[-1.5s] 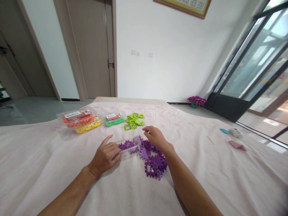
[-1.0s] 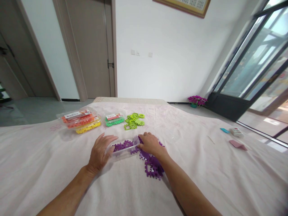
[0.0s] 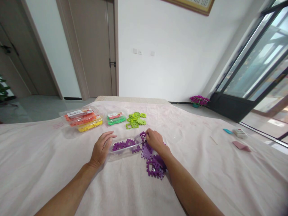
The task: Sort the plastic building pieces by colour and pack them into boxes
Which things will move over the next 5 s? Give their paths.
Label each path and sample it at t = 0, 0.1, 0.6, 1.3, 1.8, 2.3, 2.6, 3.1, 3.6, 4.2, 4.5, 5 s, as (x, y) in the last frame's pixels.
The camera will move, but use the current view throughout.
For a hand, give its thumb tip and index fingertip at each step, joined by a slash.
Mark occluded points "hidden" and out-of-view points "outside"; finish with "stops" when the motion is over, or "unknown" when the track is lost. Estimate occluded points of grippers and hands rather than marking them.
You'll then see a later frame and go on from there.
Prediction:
clear plastic box: (125, 148) (125, 148) (125, 148) (125, 147) (128, 147) (128, 146) (127, 146) (131, 147) (133, 147) (131, 147) stops
purple open toothed piece: (144, 136) (144, 134) (135, 130) hidden hidden hidden hidden hidden hidden hidden hidden hidden
solid purple toothed tile: (147, 152) (147, 152) (147, 152) (147, 152) (147, 152) (147, 152) (147, 149) (139, 131) (138, 142) hidden hidden hidden
dark purple toothed piece: hidden hidden hidden hidden hidden hidden hidden hidden (154, 143) (154, 144) (152, 138) (135, 141)
left hand: (111, 139)/(116, 137) (111, 139)/(116, 137) (112, 140)/(117, 137) (117, 146)/(123, 144) (121, 151)/(128, 147) (122, 151)/(124, 151) (120, 147)/(123, 141) (121, 144)/(121, 132) (125, 154)/(130, 146) (121, 149)/(124, 145) (122, 152)/(126, 143) (123, 152)/(127, 148)
right hand: (149, 135)/(147, 134) (149, 133)/(147, 132) (141, 129)/(137, 126) (128, 139)/(123, 135) (146, 132)/(143, 131) (148, 155)/(143, 143) (150, 149)/(147, 145) (138, 132)/(138, 129) (149, 129)/(147, 127) (159, 151)/(154, 142) (156, 141)/(153, 138) (139, 136)/(136, 140)

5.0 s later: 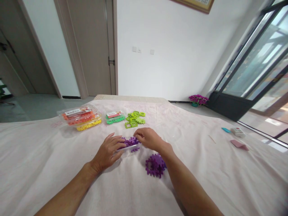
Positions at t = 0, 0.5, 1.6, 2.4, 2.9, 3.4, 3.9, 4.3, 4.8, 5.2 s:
clear plastic box: (129, 146) (126, 145) (121, 138) (126, 140) (127, 143) (127, 143) (119, 137) (120, 137) (129, 144) (133, 145)
small purple toothed frame: hidden hidden (138, 140) (145, 133) (137, 128) (132, 137) hidden hidden hidden hidden
purple gear piece: (135, 148) (135, 148) (135, 148) (135, 148) (135, 148) (135, 148) (133, 148) (141, 139) (152, 127) (139, 140)
left hand: (122, 151)/(127, 147) (123, 150)/(124, 136) (118, 142)/(115, 134) (120, 145)/(119, 136) (123, 147)/(121, 138) (124, 147)/(121, 138) (117, 140)/(113, 134) (118, 141)/(114, 134) (124, 147)/(123, 138) (128, 151)/(125, 134)
right hand: (138, 135)/(135, 139) (132, 138)/(129, 140) (140, 139)/(140, 132) (146, 134)/(148, 132) (139, 131)/(140, 129) (134, 137)/(134, 140) (135, 153)/(136, 143) (142, 141)/(141, 137) (154, 126)/(152, 127) (142, 132)/(139, 127)

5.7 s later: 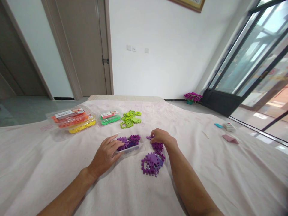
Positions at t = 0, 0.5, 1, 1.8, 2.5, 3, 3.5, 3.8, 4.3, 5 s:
small purple toothed piece: (150, 138) (149, 139) (146, 129) (131, 131) (132, 137) hidden hidden hidden hidden hidden
magenta-purple gear piece: (158, 147) (158, 147) (158, 147) (158, 147) (158, 147) (158, 147) (158, 147) (158, 147) (156, 145) (137, 131)
left hand: (122, 152)/(125, 145) (122, 152)/(124, 144) (122, 152)/(124, 145) (122, 152)/(127, 149) (122, 152)/(127, 149) (122, 152)/(127, 149) (121, 152)/(127, 148) (120, 150)/(125, 144) (118, 146)/(120, 136) (119, 148)/(121, 139)
right hand: (152, 142)/(152, 137) (151, 140)/(150, 137) (147, 129)/(145, 124) (135, 131)/(135, 131) (136, 135)/(131, 135) (137, 138)/(134, 138) (135, 142)/(132, 138) (146, 134)/(144, 130) (158, 148)/(157, 142) (139, 128)/(140, 125)

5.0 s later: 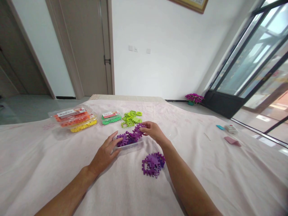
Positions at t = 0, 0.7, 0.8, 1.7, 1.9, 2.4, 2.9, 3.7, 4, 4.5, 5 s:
magenta-purple gear piece: (138, 131) (135, 136) (134, 136) hidden hidden hidden hidden hidden hidden hidden hidden
solid purple square tile: (152, 160) (152, 160) (152, 160) (152, 160) (152, 161) (143, 144) (126, 141) (124, 139) stops
dark purple gear piece: hidden hidden hidden hidden hidden (158, 162) (158, 162) (158, 162) (159, 165) (151, 142) (153, 133)
purple square toothed frame: (148, 167) (148, 167) (148, 167) (148, 167) (148, 167) (148, 167) (148, 167) (148, 167) (149, 163) (156, 149) (156, 148)
left hand: (120, 148)/(122, 139) (120, 148)/(123, 139) (120, 148)/(123, 140) (118, 147)/(122, 140) (119, 147)/(122, 140) (119, 147)/(122, 139) (123, 150)/(120, 132) (118, 148)/(125, 144) stops
right hand: (141, 128)/(141, 125) (138, 136)/(135, 131) (136, 136)/(133, 133) (149, 153)/(148, 144) (150, 165)/(150, 156) (143, 144)/(142, 141) (131, 134)/(131, 134) (150, 150)/(152, 147) (151, 166)/(152, 158) (153, 139)/(150, 136) (154, 132)/(153, 129)

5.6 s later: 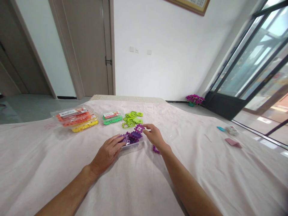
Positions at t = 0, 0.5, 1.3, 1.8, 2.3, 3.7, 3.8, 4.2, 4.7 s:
dark purple gear piece: (139, 130) (137, 130) (136, 134) (135, 136) hidden hidden hidden hidden hidden
purple square toothed frame: (157, 149) hidden hidden hidden hidden (149, 131) (144, 130) (129, 136) (126, 135)
left hand: (121, 148)/(126, 144) (121, 148)/(126, 144) (120, 148)/(126, 143) (120, 148)/(125, 143) (120, 148)/(126, 142) (120, 149)/(126, 145) (120, 148)/(126, 145) (121, 149)/(126, 141) (124, 149)/(129, 138)
right hand: (143, 130)/(142, 127) (139, 133)/(138, 130) (139, 136)/(138, 136) (140, 138)/(139, 139) (138, 137)/(133, 137) (150, 125)/(152, 127) (145, 125)/(147, 127) (141, 132)/(141, 130) (140, 136)/(139, 138)

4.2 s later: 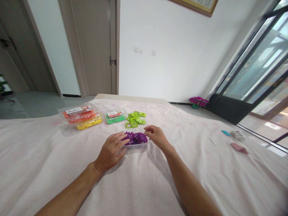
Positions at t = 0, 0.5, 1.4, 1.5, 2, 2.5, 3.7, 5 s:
clear plastic lid: hidden (174, 135) (174, 135) (174, 135) (174, 135) (173, 135) hidden (133, 136)
purple square toothed frame: (132, 136) (130, 134) (130, 132) (130, 132) (129, 131) hidden hidden hidden
left hand: (124, 148)/(130, 141) (127, 149)/(132, 138) (125, 148)/(131, 140) (125, 148)/(130, 140) (125, 147)/(129, 137) (126, 147)/(130, 136) (122, 143)/(126, 138) (120, 136)/(120, 134)
right hand: (145, 133)/(144, 130) (143, 136)/(142, 138) (141, 137)/(138, 134) (141, 138)/(138, 137) (154, 131)/(152, 128) (167, 138)/(164, 136) unknown

